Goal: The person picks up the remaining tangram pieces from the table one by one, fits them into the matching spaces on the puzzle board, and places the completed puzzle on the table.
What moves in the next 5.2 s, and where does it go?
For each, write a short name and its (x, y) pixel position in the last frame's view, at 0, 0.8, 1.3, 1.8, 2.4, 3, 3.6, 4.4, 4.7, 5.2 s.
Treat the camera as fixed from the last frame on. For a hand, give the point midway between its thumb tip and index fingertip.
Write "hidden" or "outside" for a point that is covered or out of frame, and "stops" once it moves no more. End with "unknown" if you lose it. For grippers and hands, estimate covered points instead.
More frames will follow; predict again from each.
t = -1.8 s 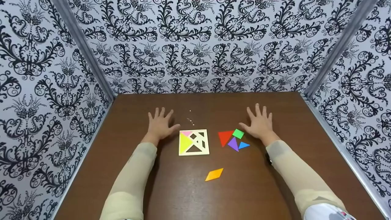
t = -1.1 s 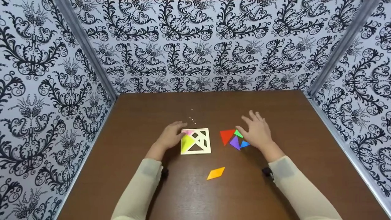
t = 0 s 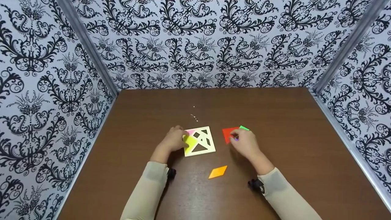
large red triangle piece: (229, 134) (228, 134) (228, 135) (228, 136) (227, 138) (225, 138) (224, 138) (222, 134) (214, 139) (205, 150)
left hand: (190, 144) (189, 147) (188, 149) (188, 148) (185, 148) (185, 150) (185, 150) (186, 152) stops
right hand: (232, 138) (229, 135) (228, 137) (230, 139) (231, 140) (228, 141) (229, 141) (229, 137) (222, 141) (213, 150)

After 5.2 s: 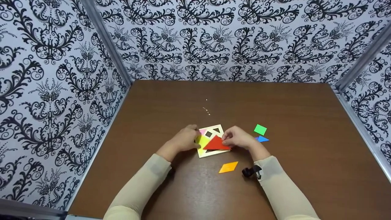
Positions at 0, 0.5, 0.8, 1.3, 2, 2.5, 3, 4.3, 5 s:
left hand: (199, 146) (200, 146) (200, 146) (200, 146) (200, 146) (200, 146) (211, 144) (211, 146) (209, 149)
right hand: (224, 145) (223, 145) (223, 144) (214, 153) (215, 150) (216, 150) (221, 148) (225, 149) (225, 149)

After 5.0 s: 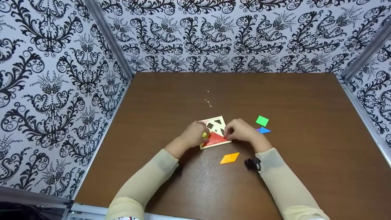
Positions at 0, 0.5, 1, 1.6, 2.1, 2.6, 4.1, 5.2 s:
right hand: (227, 140) (226, 140) (227, 137) (245, 130) (261, 127) (268, 132) (233, 156) (233, 159)

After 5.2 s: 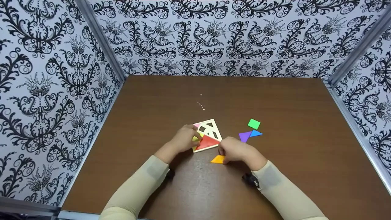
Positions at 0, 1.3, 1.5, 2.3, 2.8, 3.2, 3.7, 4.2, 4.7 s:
orange parallelogram piece: (219, 159) (219, 137) (218, 134) (214, 135) stops
left hand: (202, 144) (202, 144) (202, 144) (201, 143) (209, 139) (213, 143) (213, 144) (212, 145) (208, 140)
right hand: (225, 162) (223, 140) (221, 137) (219, 139) stops

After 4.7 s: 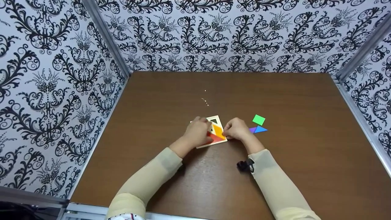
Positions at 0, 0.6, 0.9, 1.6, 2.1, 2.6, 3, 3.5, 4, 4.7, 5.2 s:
cream tangram puzzle board: (210, 132) (209, 132) (209, 132) (210, 131) (211, 130) (215, 133) (215, 134) (217, 136) stops
orange parallelogram piece: (219, 131) (219, 131) (218, 131) (220, 131) (222, 131) (228, 138) stops
green square piece: (259, 120) (259, 120) (259, 120) (259, 120) (259, 120) (259, 120) (258, 120) (259, 119) (260, 119) (257, 120) (251, 117)
left hand: (212, 136) (207, 138) (205, 139) (205, 139) (206, 138) (210, 140) (211, 142) (212, 143) stops
right hand: (224, 137) (225, 136) (224, 136) (225, 137) (226, 137) (239, 127) (259, 118) (260, 121) (261, 122) (264, 121) (257, 118)

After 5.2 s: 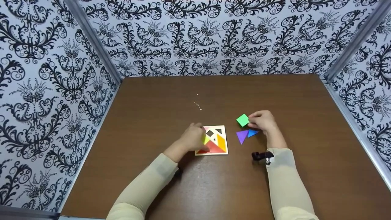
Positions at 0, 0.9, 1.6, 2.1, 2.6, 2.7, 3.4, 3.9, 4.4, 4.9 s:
green square piece: (243, 120) (212, 132) stops
right hand: (249, 120) (219, 132) (217, 133) (217, 132) (217, 133) (217, 132) (241, 121) (253, 125) (252, 132) (250, 133)

